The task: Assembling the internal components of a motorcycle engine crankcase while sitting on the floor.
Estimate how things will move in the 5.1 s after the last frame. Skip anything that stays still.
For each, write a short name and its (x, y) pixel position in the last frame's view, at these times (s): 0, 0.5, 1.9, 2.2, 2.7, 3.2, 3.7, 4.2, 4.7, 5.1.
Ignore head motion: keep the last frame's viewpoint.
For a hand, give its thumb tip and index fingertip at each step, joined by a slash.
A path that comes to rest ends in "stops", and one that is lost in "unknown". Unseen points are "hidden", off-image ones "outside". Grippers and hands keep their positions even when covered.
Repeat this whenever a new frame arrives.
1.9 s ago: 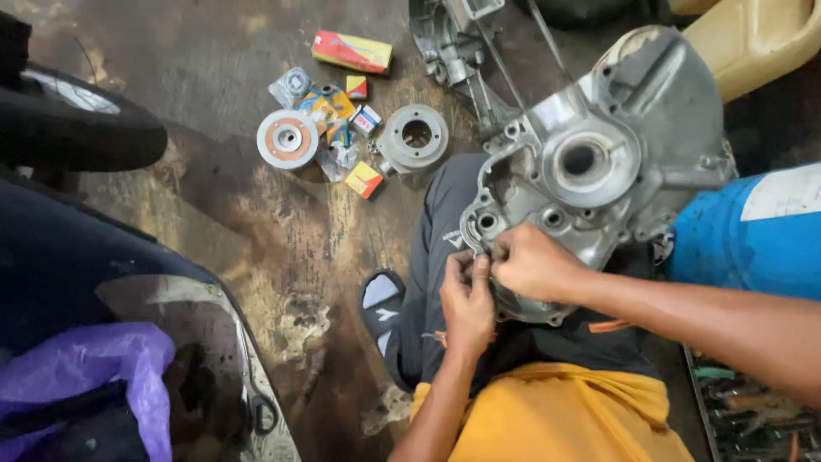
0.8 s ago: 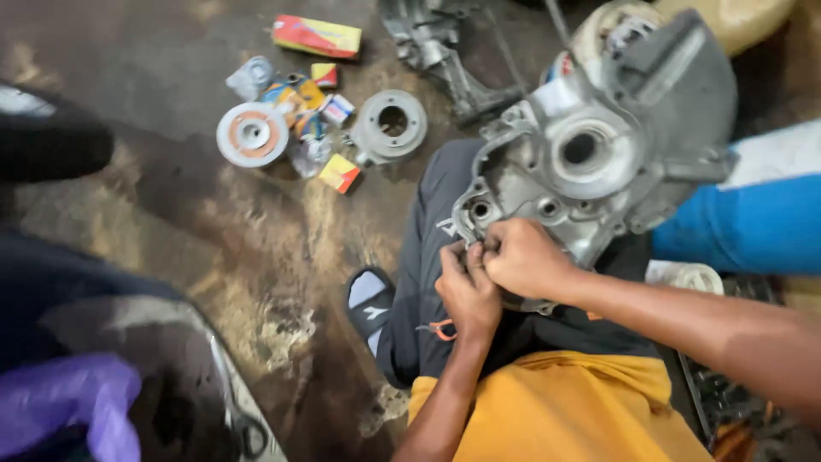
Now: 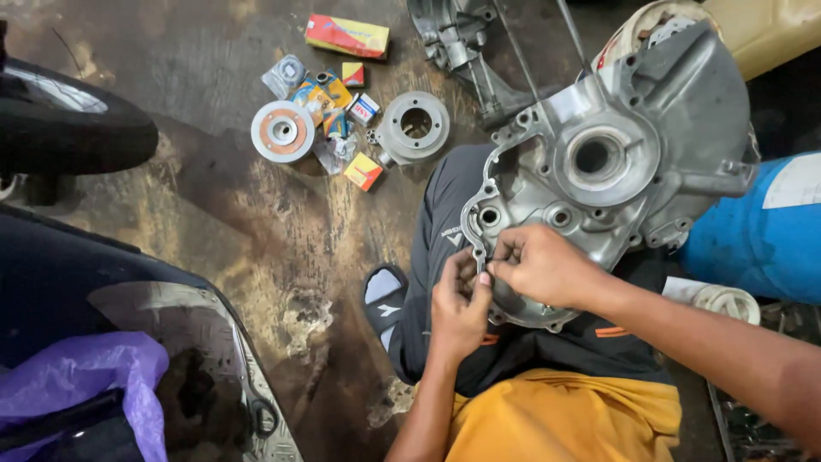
left hand: (482, 279)/(475, 252) (487, 290)/(475, 252) (500, 286)/(487, 256) (489, 281)/(482, 259) (487, 277)/(483, 264) (492, 279)/(486, 267) (489, 278)/(482, 264) (486, 269)/(481, 259) (479, 268)/(475, 257) (482, 281)/(473, 260)
right hand: (496, 271)/(501, 273) (498, 273)/(501, 274) (513, 270)/(511, 276) (520, 267)/(518, 275) (516, 278)/(516, 284) (509, 275)/(516, 279) (502, 267)/(504, 278) (498, 265)/(501, 272) (493, 258)/(496, 268) (491, 262)/(498, 266)

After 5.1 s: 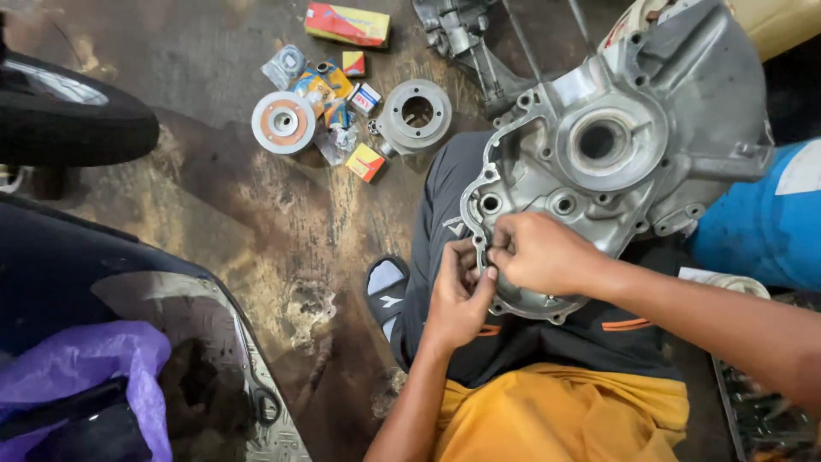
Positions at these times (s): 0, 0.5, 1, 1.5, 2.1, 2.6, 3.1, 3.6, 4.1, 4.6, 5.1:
silver aluminium crankcase half: (605, 154) (601, 155) (616, 164) (627, 173) (616, 170) (614, 166) (616, 165) (620, 176) (638, 179) (629, 181) (621, 188)
small black rubber block: hidden (483, 259) (493, 262) hidden hidden hidden hidden (497, 269) (466, 238) (457, 234) hidden
left hand: (489, 272)/(481, 251) (483, 280)/(471, 252) (499, 279)/(479, 257) (503, 277)/(495, 265) (488, 294)/(485, 263) (487, 290)/(481, 254) (492, 288)/(485, 252) (493, 285)/(492, 261) (451, 240)/(467, 249) (442, 235)/(455, 232) (470, 260)/(474, 255)
right hand: (498, 253)/(505, 257) (509, 269)/(508, 259) (522, 266)/(518, 257) (535, 268)/(528, 258) (519, 284)/(517, 266) (513, 279)/(508, 271) (508, 274)/(510, 271) (518, 278)/(520, 271) (550, 343)/(560, 277) (534, 326)/(558, 269) (540, 347)/(548, 287)

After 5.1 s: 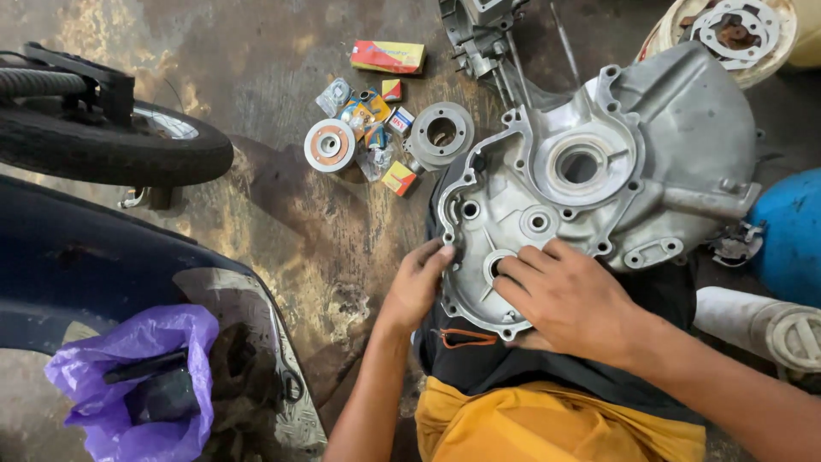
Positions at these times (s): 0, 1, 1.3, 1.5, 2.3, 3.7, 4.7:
silver aluminium crankcase half: (590, 187) (569, 187) (554, 223) (556, 246) (555, 269) (532, 264) (561, 269)
left hand: (449, 252)/(459, 249) (432, 223)/(446, 190) (440, 233)/(438, 217) (438, 214)/(431, 181) (456, 199)/(430, 189) (449, 224)/(433, 214) (452, 216)/(446, 197)
right hand: (499, 334)/(507, 278) (465, 211)/(435, 138) (478, 180)/(459, 143) (495, 179)/(497, 138) (465, 203)/(522, 143) (465, 211)/(515, 169) (485, 196)/(495, 158)

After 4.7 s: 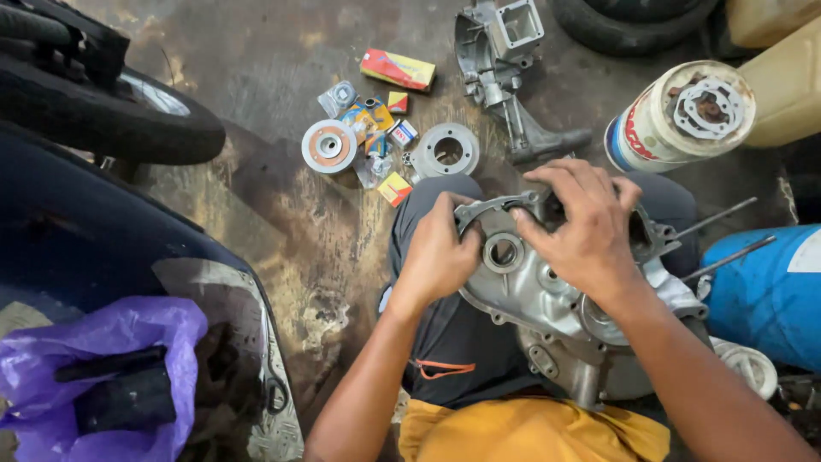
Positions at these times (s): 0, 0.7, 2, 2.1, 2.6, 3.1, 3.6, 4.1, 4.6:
silver aluminium crankcase half: (584, 293) (576, 288) (579, 284) (579, 282) (580, 279) (583, 281) (586, 289) (606, 278) (590, 276)
small black rubber block: (508, 205) (503, 201) hidden hidden hidden hidden (506, 201) (492, 171) (491, 170)
left hand: (477, 230)/(469, 210) (471, 226)/(472, 203) (473, 228)/(472, 205) (472, 227)/(470, 203) (474, 227)/(472, 203) (471, 229)/(469, 207) (491, 211)/(496, 183) (475, 174)/(479, 170) (480, 172)/(482, 165)
right hand: (514, 214)/(531, 179) (494, 211)/(502, 183) (508, 210)/(507, 199) (512, 215)/(509, 197) (500, 204)/(510, 195) (507, 211)/(513, 185) (537, 202)/(521, 177) (529, 179)/(504, 160) (522, 178)/(502, 156)

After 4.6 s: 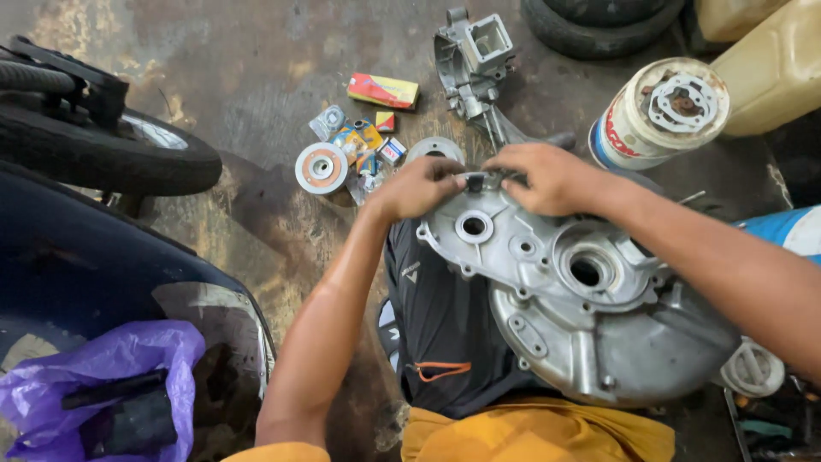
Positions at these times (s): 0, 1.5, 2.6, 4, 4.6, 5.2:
silver aluminium crankcase half: (577, 278) (547, 229) (560, 231) (571, 209) (571, 208) (578, 217)
left hand: (463, 186)/(466, 179) (427, 281)/(428, 270) (462, 296)/(470, 270) (465, 287)/(466, 260) (460, 281)/(463, 258) (464, 288)/(463, 261)
right hand: (504, 189)/(485, 169) (542, 317)/(525, 297) (476, 294)/(485, 297) (485, 290)/(490, 293) (481, 287)/(486, 289) (480, 282)/(485, 284)

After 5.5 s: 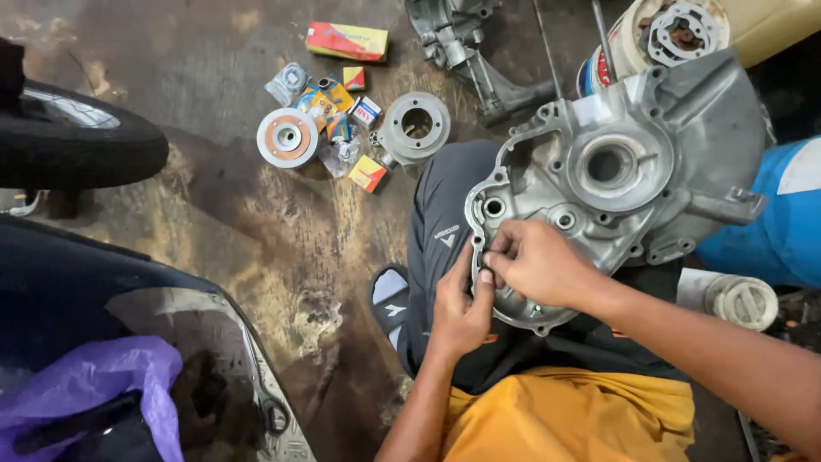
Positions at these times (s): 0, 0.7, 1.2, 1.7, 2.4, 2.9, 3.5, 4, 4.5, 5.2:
silver aluminium crankcase half: (612, 184) (614, 188) (615, 188) (620, 190) (624, 192) (628, 194) (628, 195) (629, 193) (625, 194) (618, 192)
right hand: (496, 264)/(499, 268) (498, 272)/(495, 262) (501, 270)/(502, 263) (499, 274)/(502, 262) (500, 272)/(505, 267) (499, 271)/(504, 263) (503, 268)/(507, 257) (500, 267)/(510, 260) (498, 269)/(506, 259) (487, 264)/(495, 245)

